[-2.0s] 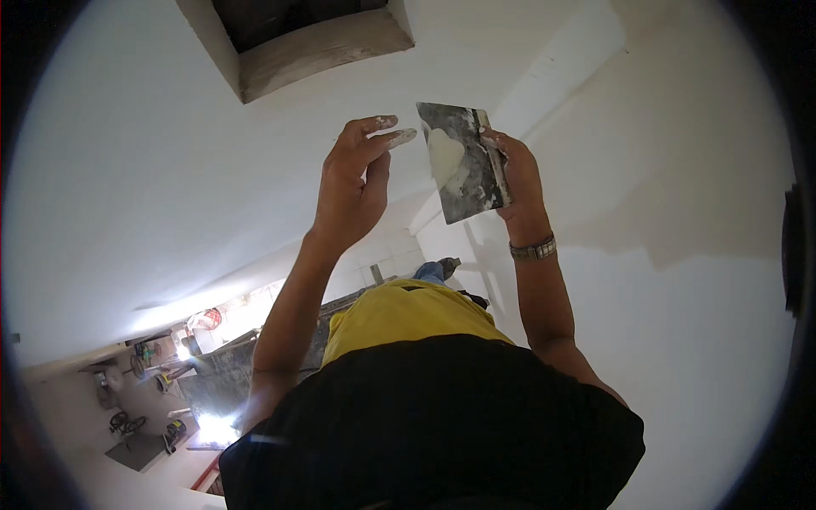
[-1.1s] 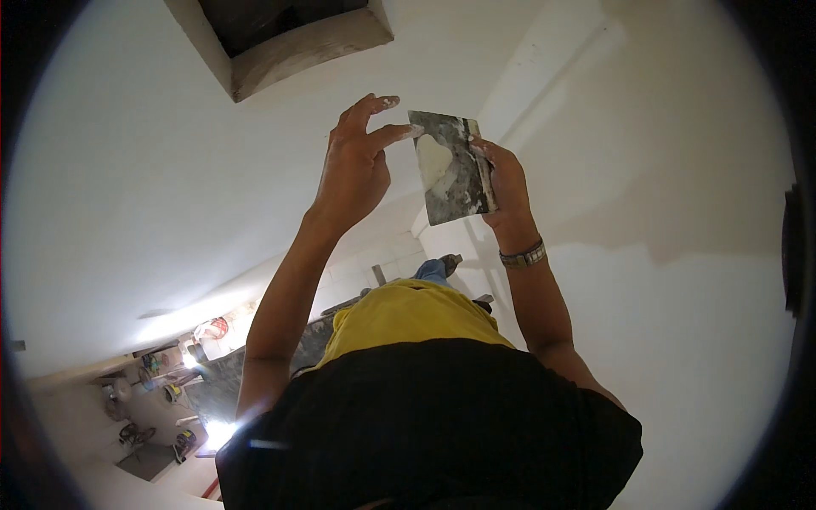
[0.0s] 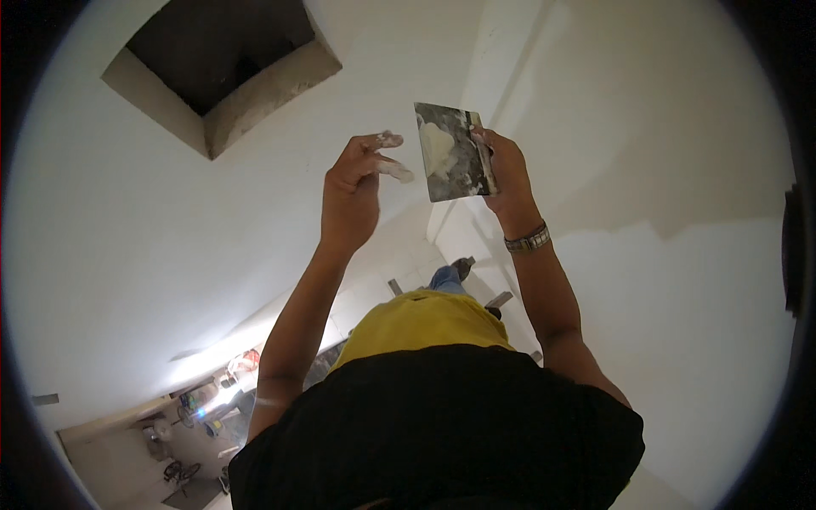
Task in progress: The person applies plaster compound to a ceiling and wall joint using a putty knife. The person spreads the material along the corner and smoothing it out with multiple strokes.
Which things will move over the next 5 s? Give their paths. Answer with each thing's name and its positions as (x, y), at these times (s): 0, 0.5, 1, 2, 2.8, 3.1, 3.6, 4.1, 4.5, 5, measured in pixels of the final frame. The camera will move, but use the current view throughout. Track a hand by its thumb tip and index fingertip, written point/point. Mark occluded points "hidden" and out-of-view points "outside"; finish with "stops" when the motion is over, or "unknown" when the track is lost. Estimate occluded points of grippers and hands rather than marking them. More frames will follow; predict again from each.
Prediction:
wide metal putty knife: (454, 153) (469, 120) stops
left hand: (381, 176)/(405, 169) (311, 72)/(320, 26) unknown
right hand: (481, 130)/(464, 132) (490, 96)/(475, 101) (475, 90)/(475, 90) (474, 95)/(471, 104) (474, 95)/(478, 112) (474, 96)/(481, 113) stops

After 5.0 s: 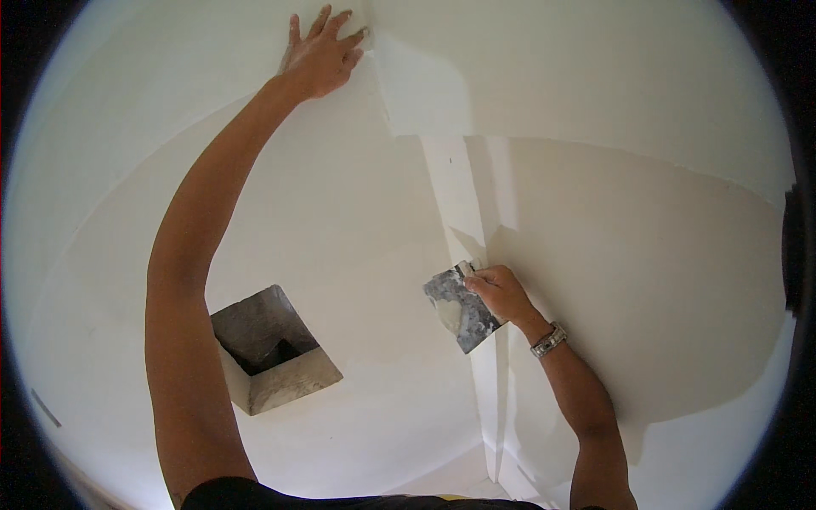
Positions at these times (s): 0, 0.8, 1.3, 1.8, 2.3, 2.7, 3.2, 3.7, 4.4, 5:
left hand: (350, 47)/(356, 29) (322, 1)/outside outside (343, 36)/(345, 16) outside unknown
right hand: (468, 282)/(480, 295) (467, 283)/(483, 296) (464, 283)/(480, 297) (465, 283)/(482, 297) (467, 282)/(483, 296) (466, 284)/(479, 296) (467, 282)/(483, 296) (467, 283)/(482, 295) (468, 283)/(485, 296) (469, 278)/(467, 280)

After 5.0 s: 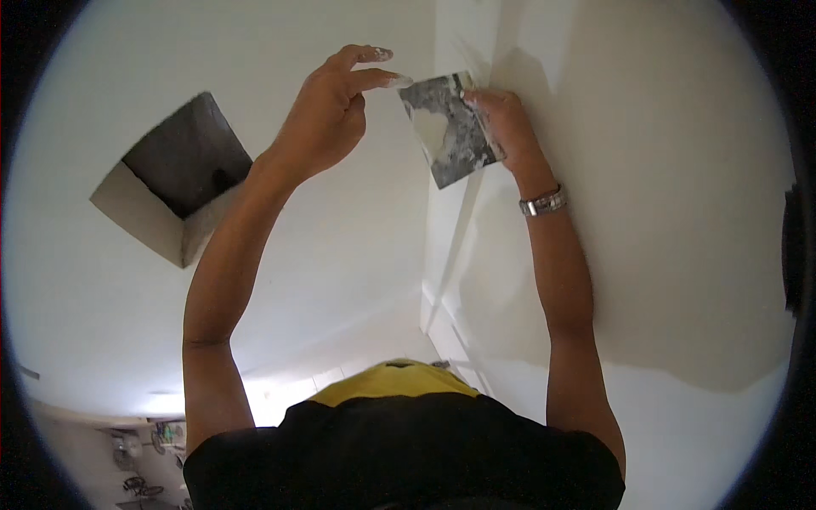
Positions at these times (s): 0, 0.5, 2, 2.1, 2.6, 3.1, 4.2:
left hand: (348, 90)/(394, 76) (371, 128)/(408, 110) (360, 120)/(393, 97) (347, 58)/(381, 27) unknown
right hand: (468, 100)/(463, 104) (473, 91)/(462, 103) (474, 98)/(462, 107) (472, 103)/(461, 106) (458, 101)/(455, 118) (458, 102)/(461, 123) (457, 103)/(463, 125)

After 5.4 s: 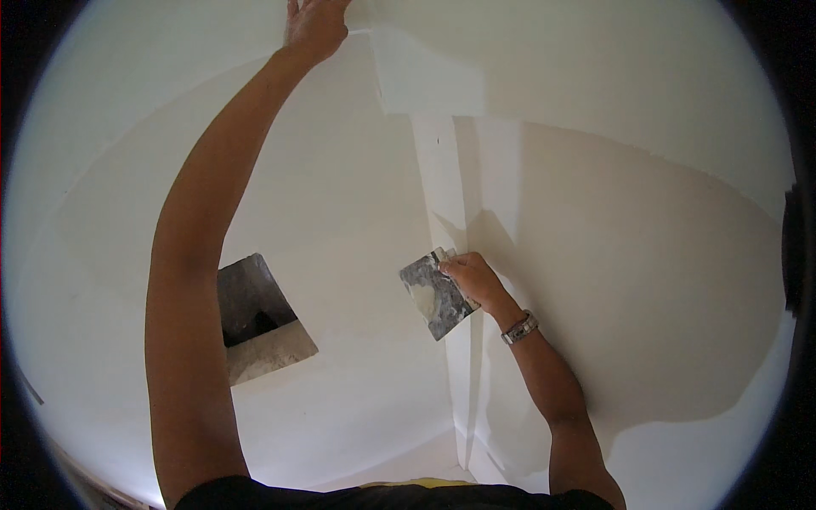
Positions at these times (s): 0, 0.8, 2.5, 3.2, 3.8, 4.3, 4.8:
left hand: (332, 21)/outside (348, 19)/outside outside (351, 8)/outside outside (351, 49)/(369, 34) (350, 280)/(361, 250)
right hand: (443, 267)/(446, 281) (442, 267)/(448, 282) (445, 269)/(454, 283) (444, 266)/(454, 283) (442, 268)/(458, 285) (443, 268)/(456, 284) (442, 259)/(434, 266)

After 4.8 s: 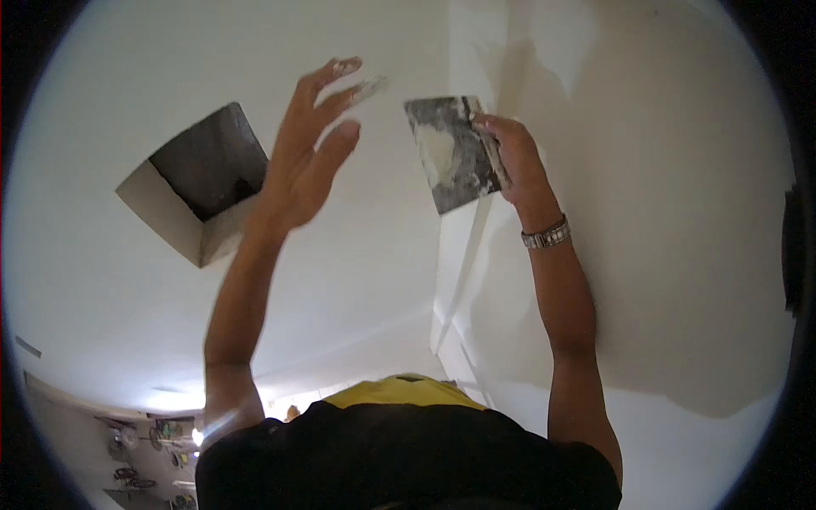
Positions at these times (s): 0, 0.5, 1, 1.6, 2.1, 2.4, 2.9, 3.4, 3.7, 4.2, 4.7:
wide metal putty knife: (455, 152) (468, 160) (472, 153) stops
left hand: (357, 128)/(377, 90) (416, 187)/(418, 144) (394, 180)/(394, 149) (386, 179)/(414, 129) unknown
right hand: (475, 123)/(461, 130) (493, 123)/(477, 131) (498, 121)/(480, 126) (497, 130)/(480, 130) (491, 127)/(473, 133) (492, 124)/(475, 133) stops

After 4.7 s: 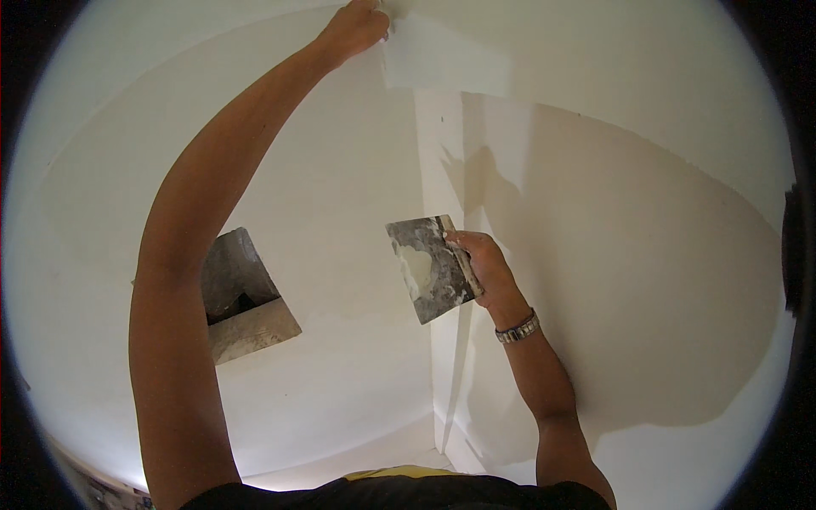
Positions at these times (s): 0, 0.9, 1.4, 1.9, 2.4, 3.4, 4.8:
left hand: (379, 25)/(382, 14) (362, 39)/(374, 19) (355, 74)/(374, 47) (352, 42)/(364, 13) (355, 39)/(372, 13) (370, 39)/(382, 11) (362, 103)/(379, 69)

